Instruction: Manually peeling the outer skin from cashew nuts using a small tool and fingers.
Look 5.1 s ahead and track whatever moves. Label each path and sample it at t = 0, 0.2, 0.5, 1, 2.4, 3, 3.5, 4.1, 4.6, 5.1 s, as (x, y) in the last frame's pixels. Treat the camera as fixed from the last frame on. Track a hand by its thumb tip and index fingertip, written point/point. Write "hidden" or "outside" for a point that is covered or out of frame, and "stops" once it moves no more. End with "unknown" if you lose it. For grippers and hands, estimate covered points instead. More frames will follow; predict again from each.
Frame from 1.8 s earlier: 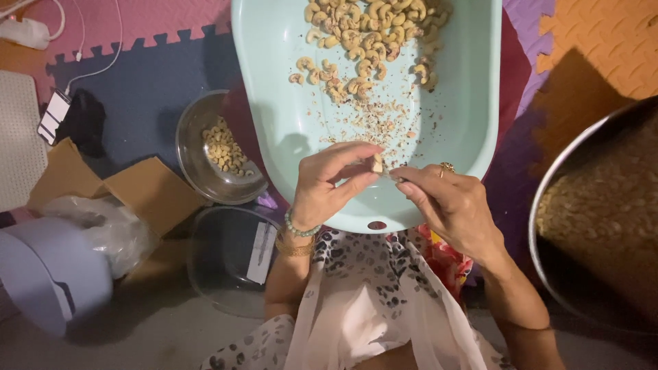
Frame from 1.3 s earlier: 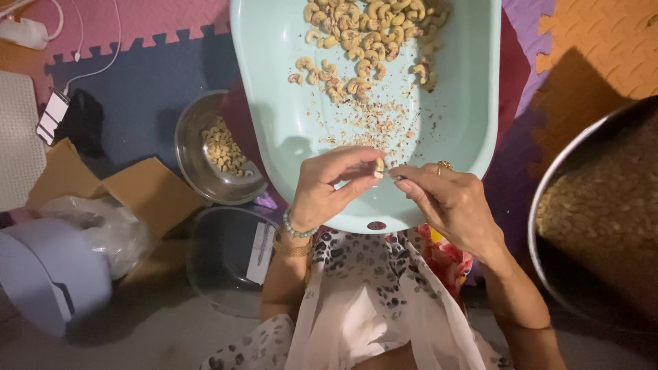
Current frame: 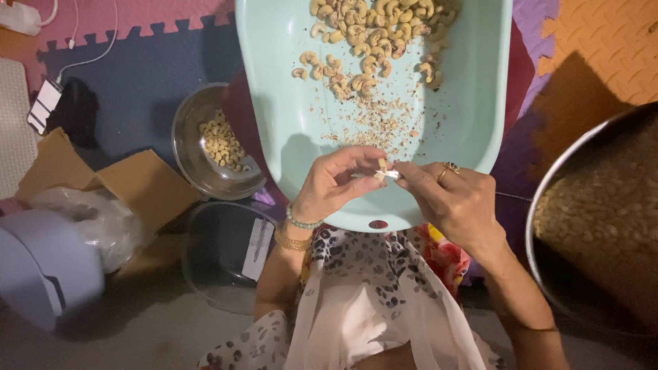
small peeling knife: (394, 175) (395, 171) (408, 169) (399, 173) (418, 154) (421, 151) (406, 149) (399, 165) (400, 176) (396, 171)
cashew nut: hidden hidden hidden hidden hidden hidden (375, 132) (380, 154) (384, 168) (384, 169)
left hand: (377, 181)/(382, 151) (376, 182)/(383, 157) (373, 180)/(384, 155) (372, 178)/(382, 153) (239, 149)/(213, 133) (340, 34)/(340, 25) (363, 132)/(375, 121) (374, 167)/(384, 141) (380, 178)/(390, 155) (380, 178)/(388, 155)
right hand: (407, 177)/(405, 169) (411, 173)/(402, 161) (419, 179)/(406, 168) (409, 181)/(403, 177) (418, 164)/(409, 149) (414, 163)/(410, 143) (404, 157)/(395, 141) (407, 173)/(394, 157) (410, 183)/(395, 167) (410, 174)/(399, 159)

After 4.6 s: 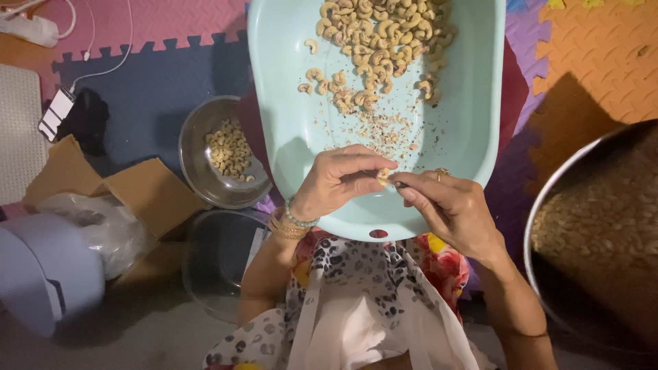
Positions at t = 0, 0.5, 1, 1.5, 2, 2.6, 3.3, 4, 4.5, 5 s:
right hand: (408, 191)/(394, 176) (409, 183)/(398, 169) (406, 190)/(396, 176) (407, 185)/(399, 171) (414, 195)/(399, 182) (406, 196)/(392, 184) (402, 179)/(396, 169) (408, 185)/(397, 175) (406, 190)/(392, 181) (398, 189)/(393, 177)

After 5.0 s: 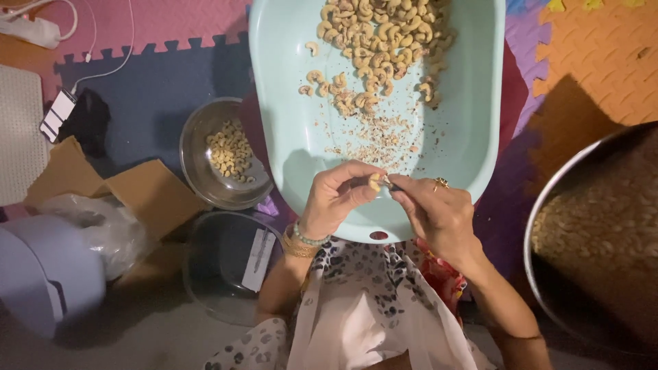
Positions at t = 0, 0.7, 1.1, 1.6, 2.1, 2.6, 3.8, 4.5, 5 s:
small peeling knife: (391, 186) (431, 149) (452, 141) (468, 144) (483, 150) (483, 154) (466, 145) (434, 170) (437, 173)
cashew nut: hidden hidden hidden hidden hidden hidden (373, 64) (403, 174) (404, 176)
pile of unpeeled cashews: (385, 42) (385, 42) (385, 42) (401, 12) outside (393, 4) stops
left hand: (377, 190)/(381, 172) (266, 177)/(267, 170) (267, 163)/(228, 127) (358, 34)/outside (397, 16)/(419, 5) (333, 9)/(330, 12) (365, 70)/(368, 65) (397, 188)/(407, 156) (403, 190)/(407, 161)
right hand: (397, 192)/(392, 180) (435, 153)/(434, 148) (450, 142)/(450, 134) (457, 147)/(461, 133) (471, 151)/(475, 136) (468, 155)/(474, 139) (456, 146)/(450, 133) (416, 176)/(413, 165) (411, 178)/(414, 167)

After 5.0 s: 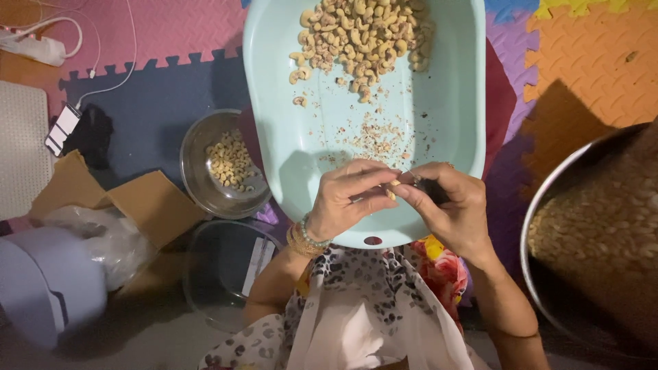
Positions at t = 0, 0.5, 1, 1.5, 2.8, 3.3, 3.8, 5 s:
small peeling knife: (424, 185) (404, 196) (400, 193) (403, 184) (400, 190) (395, 189) (405, 176) (403, 181)
cashew nut: (392, 189) (389, 184) (386, 189) (381, 183) (379, 180) (380, 181) (376, 176) (377, 174)
left hand: (392, 203)/(394, 174) (387, 197)/(394, 170) (387, 201)/(391, 173) (380, 191)/(386, 168) (378, 189)/(382, 166) (382, 193)/(383, 169) (372, 185)/(380, 167) (370, 179)/(381, 161)
right hand: (398, 191)/(401, 180) (412, 202)/(401, 193) (407, 200)/(399, 190) (411, 188)/(396, 182) (407, 197)/(398, 190) (398, 192)/(394, 185) (409, 181)/(406, 171) (406, 182)/(396, 176)

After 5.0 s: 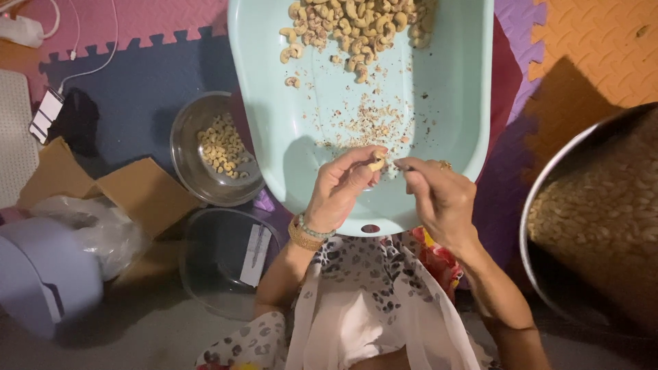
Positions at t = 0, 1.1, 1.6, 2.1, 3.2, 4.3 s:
small peeling knife: (404, 169) (423, 168) (429, 170) (426, 173) (398, 185) (395, 174)
cashew nut: (377, 161) (388, 163) (391, 166) (391, 177) (387, 174) (380, 162)
left hand: (370, 167)/(381, 148) (388, 174)/(384, 155) (383, 171)/(391, 157) (380, 179)/(388, 163) (383, 186)/(388, 165) (373, 171)/(380, 153)
right hand: (407, 171)/(397, 164) (396, 170)/(398, 156) (403, 172)/(400, 162) (403, 177)/(401, 167) (405, 189)/(398, 182) (405, 179)/(395, 167)

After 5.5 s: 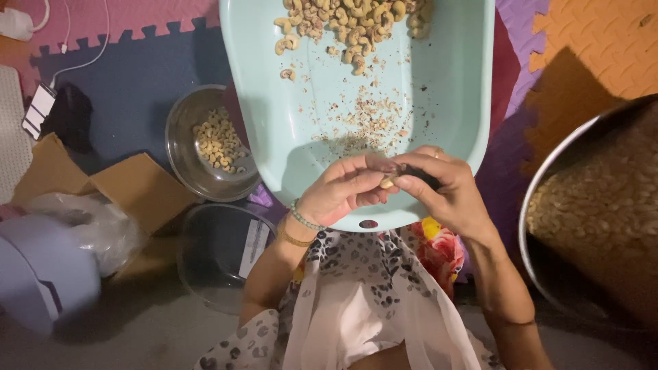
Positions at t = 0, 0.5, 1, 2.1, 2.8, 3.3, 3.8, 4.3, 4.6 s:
small peeling knife: (413, 173) (418, 161) (398, 176) (412, 168) (402, 162) (404, 164) (415, 148) (412, 140) (419, 156)
cashew nut: (388, 182) (391, 178) (386, 165) (364, 172) hidden hidden hidden hidden hidden
cashew nut: hidden hidden hidden hidden hidden hidden (332, 68) (392, 152) (387, 164)
left hand: (377, 175)/(389, 169) (381, 181)/(388, 177) (381, 176)/(378, 163) (354, 184)/(360, 175) (219, 173)/(196, 161) (287, 44)/(297, 34) (331, 66)/(327, 62) (385, 161)/(391, 158) (373, 170)/(379, 158)
right hand: (396, 180)/(387, 162) (398, 165)/(391, 164) (405, 181)/(399, 172) (416, 172)/(408, 167) (410, 167)/(402, 160) (404, 172)/(403, 161) (412, 156)/(411, 145) (395, 157)/(396, 143) (397, 165)/(396, 150)

